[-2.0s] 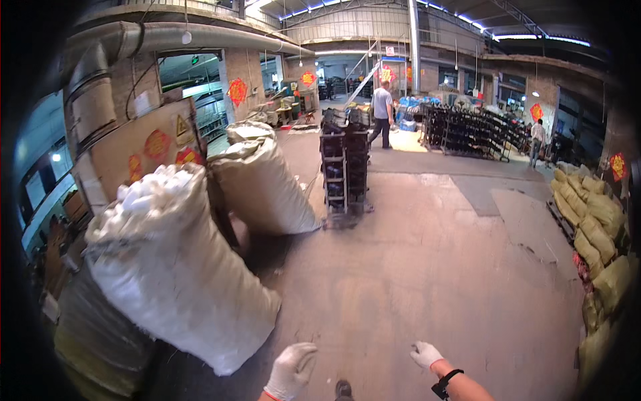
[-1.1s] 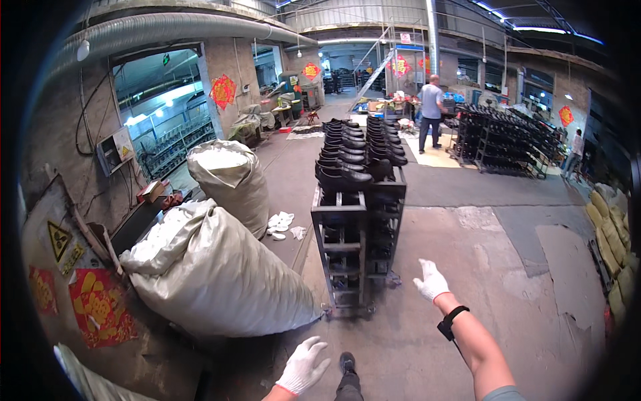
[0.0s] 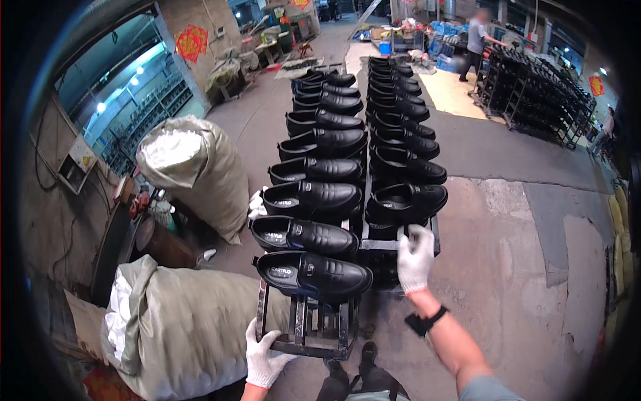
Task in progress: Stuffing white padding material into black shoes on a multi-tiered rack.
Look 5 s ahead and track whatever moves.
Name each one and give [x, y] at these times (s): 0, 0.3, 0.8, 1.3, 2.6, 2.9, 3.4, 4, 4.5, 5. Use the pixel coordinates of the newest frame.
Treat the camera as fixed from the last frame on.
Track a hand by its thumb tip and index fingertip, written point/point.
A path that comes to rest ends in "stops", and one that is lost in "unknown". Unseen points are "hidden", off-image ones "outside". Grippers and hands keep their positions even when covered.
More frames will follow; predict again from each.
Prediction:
metal rack of black shoes: [312, 211] [317, 219] [327, 210] [360, 189] [346, 160] stops
metal rack of black shoes: [401, 165] [406, 175] [425, 176] [454, 154] [442, 136] stops
black leather shoe: [325, 79] [325, 79] [325, 79] [325, 79] [307, 77] [316, 78] hidden hidden hidden [263, 69]
white shoe insert: hidden hidden hidden hidden hidden hidden hidden hidden [206, 139] [223, 126]
left hand: [296, 355]/[279, 335] [299, 351]/[282, 334] [314, 344]/[296, 327] [343, 326]/[341, 309] [290, 88]/[299, 74] [301, 90]/[312, 87] [265, 108]/[268, 93] [185, 166]/[183, 160] [174, 158]/[171, 149] [199, 136]/[202, 133]
right hand: [400, 237]/[409, 226] [413, 237]/[410, 236] [472, 236]/[469, 237] [502, 228]/[502, 232] [335, 302]/[362, 305] [318, 329]/[345, 335] [314, 220]/[329, 224] [190, 148]/[193, 140] [197, 138]/[203, 133] [222, 113]/[229, 111]

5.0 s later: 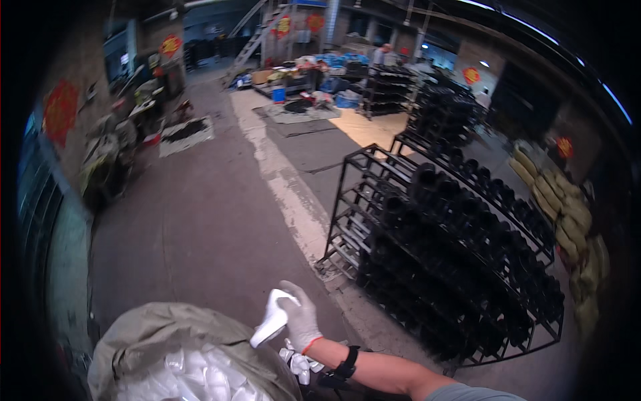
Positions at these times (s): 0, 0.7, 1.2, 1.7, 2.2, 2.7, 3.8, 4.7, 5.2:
black leather shoe: [423, 182] [433, 173] [432, 184] [437, 185] stops
white shoe insert: [272, 317] [382, 227] [434, 176] [443, 180] stops
white shoe insert: hidden [444, 214] [440, 201] hidden hidden hidden [491, 211] stops
left hand: [237, 371]/[229, 356] [425, 219]/[420, 217] [418, 210]/[424, 206] [466, 233]/[462, 227] [374, 306]/[366, 293] outside/[217, 400] [483, 283]/[493, 273] [534, 302]/[532, 302] [363, 355]/[360, 344]
right hand: [280, 300]/[281, 284] [436, 184]/[430, 175] [439, 178]/[435, 163] [469, 215]/[465, 208] [437, 221]/[434, 203] [214, 375]/[212, 373] [503, 243]/[502, 233] [541, 284]/[536, 271] [471, 293]/[471, 285]

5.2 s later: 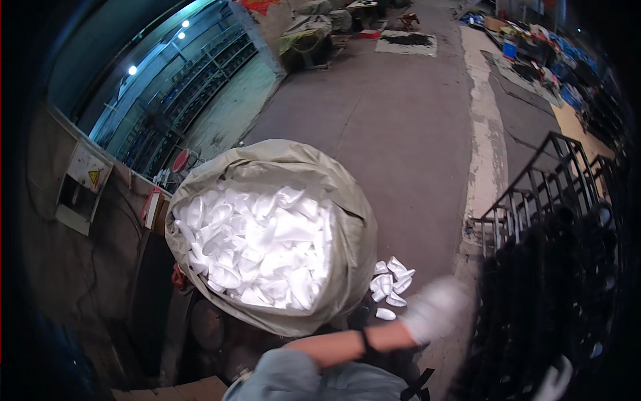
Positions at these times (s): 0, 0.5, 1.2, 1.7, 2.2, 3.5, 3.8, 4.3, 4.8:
white shoe insert: hidden hidden hidden hidden hidden hidden hidden [397, 239] [504, 391]
left hand: [452, 311]/[462, 300] [322, 240]/[321, 225] outside unknown
right hand: [559, 363]/[566, 357] [319, 201]/[309, 186] outside unknown

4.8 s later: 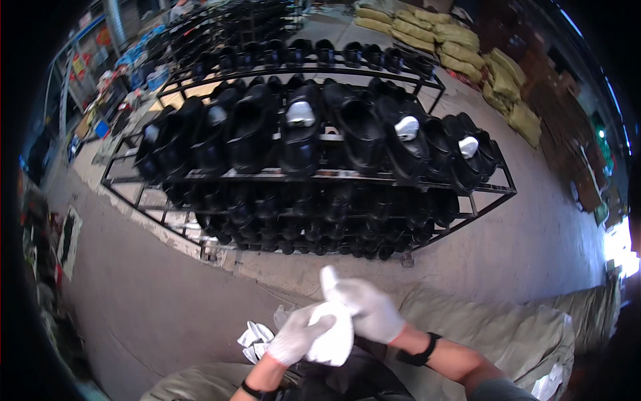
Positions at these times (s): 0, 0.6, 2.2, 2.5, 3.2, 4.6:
white shoe insert: [330, 283] hidden hidden [268, 179] stops
white shoe insert: [330, 336] [353, 232] hidden [356, 183] stops
left hand: [331, 318]/[333, 311] [355, 233]/[344, 230] outside outside [214, 243]/[217, 220] [186, 191]/[185, 188]
right hand: [341, 312]/[337, 290] [342, 194]/[329, 182] outside outside [234, 185]/[241, 178] [198, 157]/[193, 153]

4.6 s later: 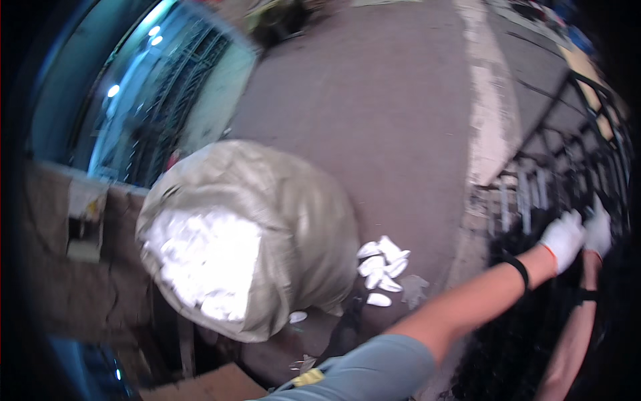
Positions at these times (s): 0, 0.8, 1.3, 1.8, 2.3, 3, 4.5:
white shoe insert: hidden hidden [236, 243] [424, 317] [523, 272] hidden hidden
white shoe insert: hidden hidden [212, 278] [377, 308] [479, 297] [505, 258] hidden
left hand: [575, 241]/[576, 234] [222, 259]/[218, 250] [216, 273]/[218, 259] [379, 310]/[391, 306] [492, 288]/[492, 289] [507, 260]/[507, 252] [235, 255]/[223, 237]
right hand: [594, 215]/[595, 200] [232, 259]/[236, 253] [236, 268]/[236, 252] [412, 314]/[418, 305] [498, 298]/[512, 283] [525, 250]/[535, 245] [232, 247]/[229, 226]

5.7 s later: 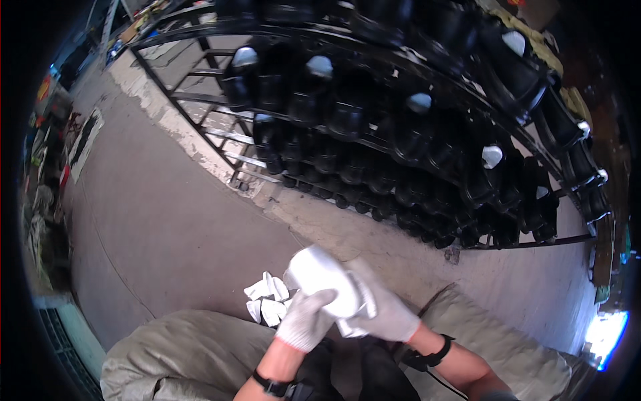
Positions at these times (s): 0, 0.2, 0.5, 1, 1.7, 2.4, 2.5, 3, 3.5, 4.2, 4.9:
white shoe insert: [359, 311] [412, 264] [418, 229] [393, 161] hidden hidden hidden hidden hidden hidden hidden
white shoe insert: [324, 281] [385, 247] [390, 263] [398, 205] [460, 211] hidden hidden hidden hidden hidden hidden
white shoe insert: hidden hidden hidden hidden hidden [311, 290] [311, 290] [325, 287] [388, 279] [467, 260] hidden
white shoe insert: [313, 312] [313, 312] [313, 312] [313, 312] [313, 312] [313, 312] [313, 312] [338, 319] [343, 330] [453, 286] [478, 254]
left hand: [331, 292]/[336, 273] [407, 257]/[399, 255] [411, 251]/[398, 233] [372, 203]/[378, 199] [443, 214]/[445, 205] [387, 277]/[387, 264] [336, 305]/[331, 299] [337, 319]/[330, 316] [336, 329]/[334, 325] [454, 272]/[455, 271] [476, 258]/[475, 253]
right hand: [354, 315]/[351, 267] [415, 265]/[410, 246] [427, 245]/[424, 229] [403, 178]/[406, 177] [473, 220]/[471, 214] [442, 219]/[445, 208] [372, 281]/[372, 270] [333, 292]/[331, 285] [394, 287]/[398, 285] [460, 283]/[466, 267] [497, 227]/[502, 215]

